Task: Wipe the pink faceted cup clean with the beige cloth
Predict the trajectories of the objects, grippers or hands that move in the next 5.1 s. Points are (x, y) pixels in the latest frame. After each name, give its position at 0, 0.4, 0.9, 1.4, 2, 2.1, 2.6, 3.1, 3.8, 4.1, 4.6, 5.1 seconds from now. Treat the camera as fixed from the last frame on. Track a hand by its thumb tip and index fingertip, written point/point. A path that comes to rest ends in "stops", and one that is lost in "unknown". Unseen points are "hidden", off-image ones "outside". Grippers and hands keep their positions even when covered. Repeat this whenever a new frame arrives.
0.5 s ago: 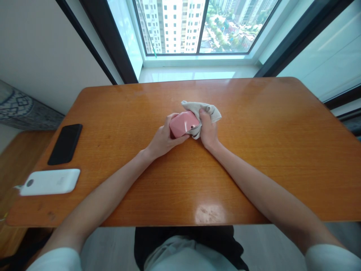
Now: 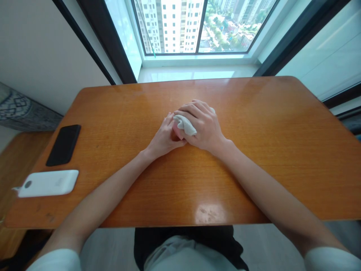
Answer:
pink faceted cup: (179, 130) (172, 134) (172, 134) (178, 130) (182, 127) (183, 127) (187, 125) (187, 125) hidden hidden hidden (181, 128)
beige cloth: (188, 123) (182, 129) (183, 128) (186, 123) (195, 114) (196, 113) (202, 114) (202, 113) (187, 123) (188, 123) (182, 123) (191, 115)
left hand: (188, 140)/(183, 123) (186, 140)/(174, 135) (187, 139)/(175, 135) (185, 139)/(181, 128) (189, 138)/(183, 129) (189, 138)/(183, 129) (189, 139)/(184, 125) (188, 139)/(184, 125) (178, 134)/(176, 137) (182, 137)/(174, 136) (187, 139)/(178, 134) (189, 139)/(182, 130)
right hand: (176, 128)/(170, 117) (172, 133)/(165, 122) (173, 129)/(168, 122) (176, 123)/(173, 119) (183, 108)/(184, 117) (185, 106)/(184, 117) (197, 99)/(197, 110) (196, 100)/(195, 111) (170, 141)/(158, 124) (171, 133)/(166, 121) (174, 125)/(168, 118) (178, 112)/(176, 117)

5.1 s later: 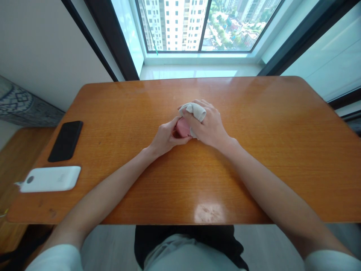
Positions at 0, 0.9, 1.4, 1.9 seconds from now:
pink faceted cup: (184, 126) (192, 124) stops
beige cloth: (195, 114) (207, 112) stops
left hand: (192, 137)/(184, 128) (160, 130)/(152, 108) (80, 135)/(40, 129) unknown
right hand: (183, 110)/(180, 115) (211, 98)/(195, 109) (208, 101)/(197, 110) (208, 102)/(197, 110)

